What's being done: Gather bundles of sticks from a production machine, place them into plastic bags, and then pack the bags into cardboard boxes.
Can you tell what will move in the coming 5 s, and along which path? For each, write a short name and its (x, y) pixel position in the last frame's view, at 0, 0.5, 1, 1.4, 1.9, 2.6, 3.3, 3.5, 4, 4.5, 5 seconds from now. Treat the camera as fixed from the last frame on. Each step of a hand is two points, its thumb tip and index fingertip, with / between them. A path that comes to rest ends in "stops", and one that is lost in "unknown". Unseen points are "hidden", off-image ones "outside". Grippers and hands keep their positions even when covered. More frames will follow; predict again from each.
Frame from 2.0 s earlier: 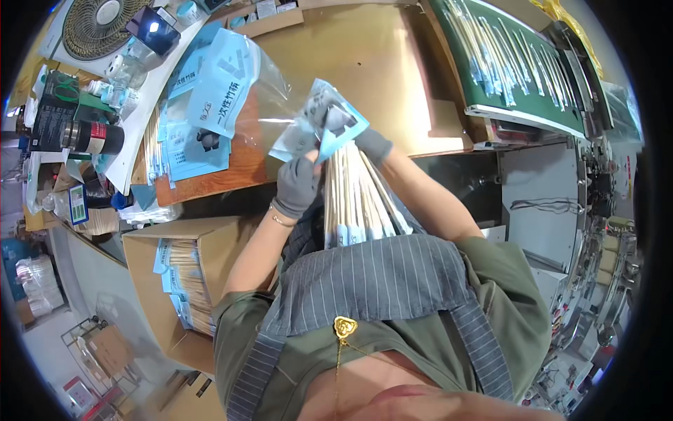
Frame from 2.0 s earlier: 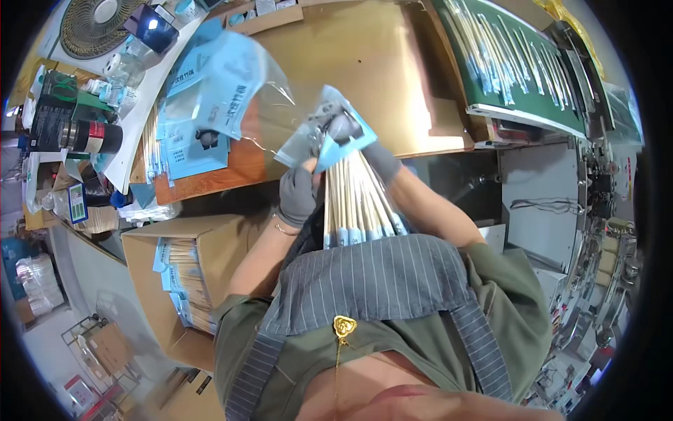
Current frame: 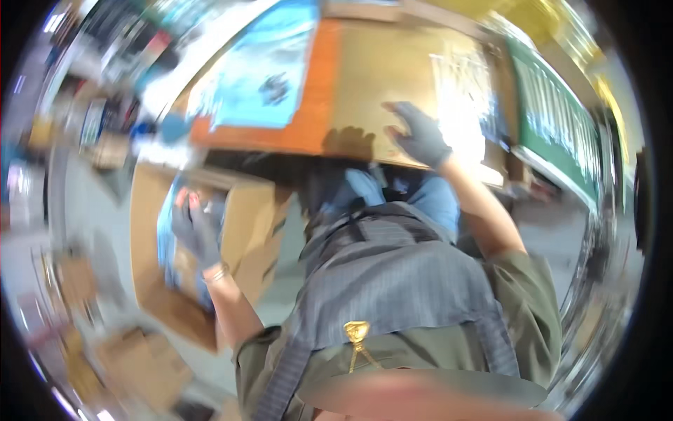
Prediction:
bundle of wrapped chopsticks: (197, 225) (198, 217) (200, 209) stops
bundle of wrapped chopsticks: (463, 100) (458, 83) (428, 81) (441, 82) (438, 87) (431, 88) (436, 83) (438, 82) (437, 84) (435, 84) (444, 80)
left hand: (198, 197)/(192, 190) (409, 104)/(401, 86) (427, 93)/(412, 72) (428, 90)/(412, 68) (424, 90)/(404, 75) (424, 91)/(403, 76) (419, 91)/(401, 77) (419, 90)/(401, 77) (420, 91)/(401, 77) (420, 91)/(400, 77) (401, 84)/(388, 74)
right hand: (391, 130)/(389, 108) (463, 85)/(479, 89) (460, 99)/(461, 96) (455, 147)/(457, 158) (461, 141)/(457, 155) (459, 142)/(459, 155) (459, 142)/(458, 156) (459, 141)/(458, 154) (459, 142)/(459, 155) (458, 141)/(459, 154) (452, 139)/(453, 146)

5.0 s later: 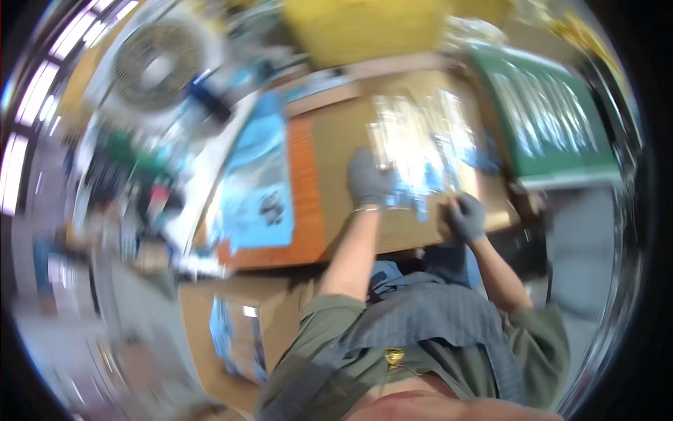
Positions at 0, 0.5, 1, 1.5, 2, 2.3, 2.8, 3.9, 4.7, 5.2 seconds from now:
bundle of wrapped chopsticks: (415, 151) (406, 154) (405, 154) (407, 160) (383, 110) (385, 231) (388, 277) (426, 295) (436, 293) (424, 295)
single wrapped chopstick pair: hidden hidden hidden hidden (384, 260) hidden hidden hidden (393, 322) (392, 306)
left hand: (381, 161)/(366, 156) (387, 166)/(370, 153) (383, 167)/(365, 155) (393, 121)/(405, 132) (391, 102)/(390, 96) (392, 225)/(387, 209) (390, 272)/(387, 256) (393, 284)/(407, 262) (391, 323)/(389, 315) (344, 313)/(332, 284)
right hand: (447, 198)/(451, 203) (550, 108)/(565, 111) (485, 112)/(498, 104) (395, 138)/(413, 136) (382, 90)/(369, 81) (387, 214)/(373, 210) (389, 262)/(379, 255) (422, 256)/(403, 234) (434, 254)/(395, 220) (421, 242)/(414, 238)

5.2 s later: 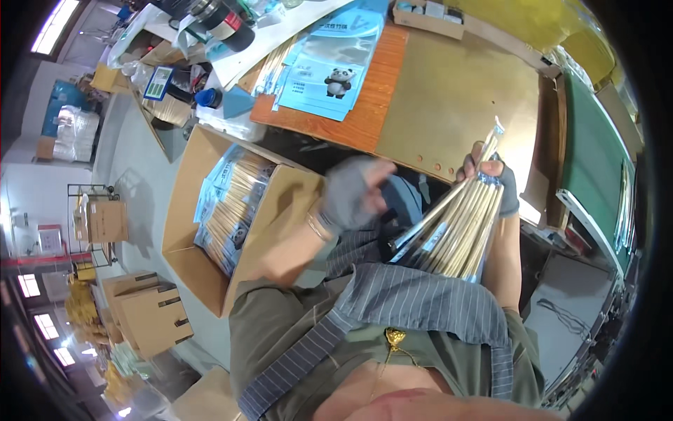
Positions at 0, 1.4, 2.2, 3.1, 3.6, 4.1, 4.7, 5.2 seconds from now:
bundle of wrapped chopsticks: (465, 223) (463, 211) (447, 204) (453, 182) (408, 182) (426, 196) (430, 14) (224, 156)
blue panda-print plastic bag: (336, 58) (348, 59) (433, 72) (386, 152) (369, 166) (431, 186) (420, 23) (220, 173)
single wrapped chopstick pair: (433, 216) (431, 199) (403, 191) hidden hidden hidden hidden hidden
left hand: (381, 199)/(383, 162) (335, 95)/(321, 85) (415, 93)/(415, 88) (420, 186)/(417, 175) (434, 206)/(433, 201) (411, 167)/(407, 155) (427, 32)/(423, 7) (224, 180)/(231, 167)
right hand: (488, 164)/(480, 160) (484, 155)/(473, 151) (431, 143)/(421, 135) (455, 145)/(446, 147) (460, 179)/(464, 181) (487, 128)/(476, 119) outside (370, 227)/(336, 201)

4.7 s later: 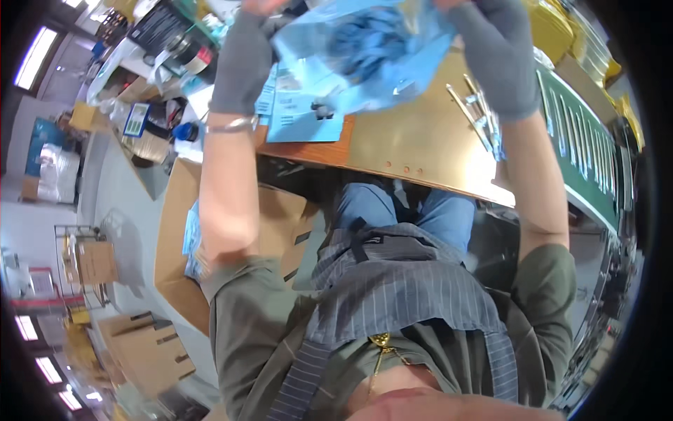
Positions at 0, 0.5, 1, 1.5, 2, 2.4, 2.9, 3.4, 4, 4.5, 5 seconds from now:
bundle of wrapped chopsticks: (366, 44) (214, 182) (231, 221) (215, 254) stops
blue panda-print plastic bag: (363, 51) (206, 202) (229, 219) (215, 237) stops
bundle of wrapped chopsticks: (478, 116) (478, 116) (478, 116) (489, 115) (453, 108) (450, 105) (447, 112) (440, 110) (466, 107) (450, 108) (452, 107)
left hand: (377, 53)/(373, 29) (210, 211)/(214, 197) (218, 232)/(205, 235) (413, 138)/(404, 122) (451, 111)/(437, 97) (444, 115)/(425, 96) (441, 129)/(420, 104) (421, 116)/(408, 98) (428, 115)/(411, 91) (426, 119)/(410, 94) (431, 122)/(419, 95)
right hand: outside (346, 231)/(314, 211) (398, 181)/(391, 162) (488, 96)/(517, 111) (467, 97)/(467, 96) (484, 175)/(488, 169) (476, 173)/(480, 166) (470, 180)/(475, 171) (480, 169)/(488, 158) (590, 161)/(601, 180) (521, 112)/(533, 109)

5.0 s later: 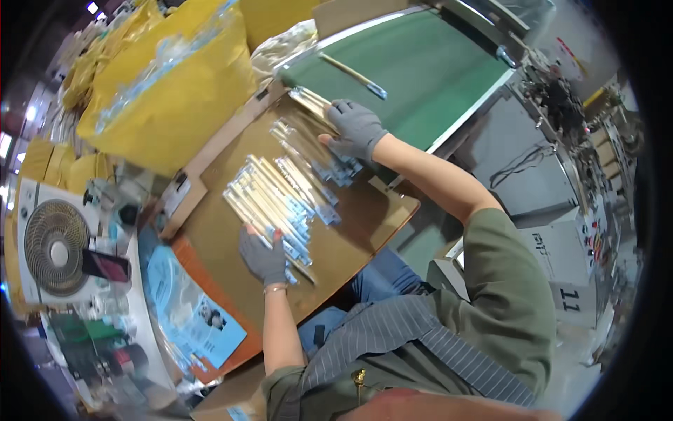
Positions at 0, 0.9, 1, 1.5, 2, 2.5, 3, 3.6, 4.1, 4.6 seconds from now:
bundle of wrapped chopsticks: (273, 205) (278, 200) (278, 201) (209, 244) (282, 342) (312, 351) (310, 350) (324, 350) (317, 357) (318, 355)
blue panda-print plastic bag: (191, 307) (191, 307) (191, 307) (191, 307) (191, 307) (194, 307) (195, 308) (197, 312) (178, 302) (193, 301)
left hand: (276, 232)/(246, 225) (252, 200)/(260, 202) (244, 198)/(260, 196) (245, 235)/(227, 220) (296, 309)/(292, 281) (233, 325)/(211, 329) (233, 323)/(217, 323) (217, 327)/(215, 327) (204, 313)/(204, 313) (235, 291)/(234, 297)
right hand: (321, 137)/(329, 110) (290, 137)/(317, 133) (263, 183)/(287, 165) (233, 236)/(225, 203) (264, 318)/(236, 280) (272, 313)/(282, 300) (270, 309)/(279, 301) (289, 304)/(294, 299) (288, 315)/(272, 308) (286, 319)/(257, 301)

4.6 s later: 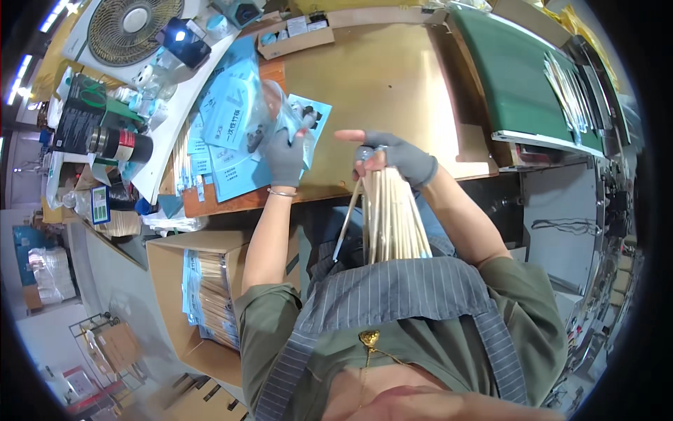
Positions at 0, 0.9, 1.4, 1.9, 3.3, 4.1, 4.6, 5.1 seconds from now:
bundle of wrapped chopsticks: (389, 213) (402, 184) (357, 169) (335, 204) (216, 297) hidden hidden hidden
blue panda-print plastic bag: (258, 114) (381, 177) (359, 164) (337, 215) (212, 295) hidden hidden hidden
bundle of wrapped chopsticks: hidden hidden hidden hidden (417, 87) (376, 93) stops
left hand: (305, 131)/(296, 138) (369, 171)/(372, 149) (338, 96)/(335, 88) (338, 188)/(344, 155) (388, 158)/(377, 141) (361, 86)/(348, 79) (366, 84)/(351, 84) (361, 83)/(345, 76)
right hand: (369, 165)/(340, 140) (408, 141)/(418, 137) (371, 104)/(366, 81) (312, 216)/(294, 219) (425, 76)/(444, 68) (425, 160)/(445, 144) (407, 168)/(436, 140) (408, 171)/(437, 143)

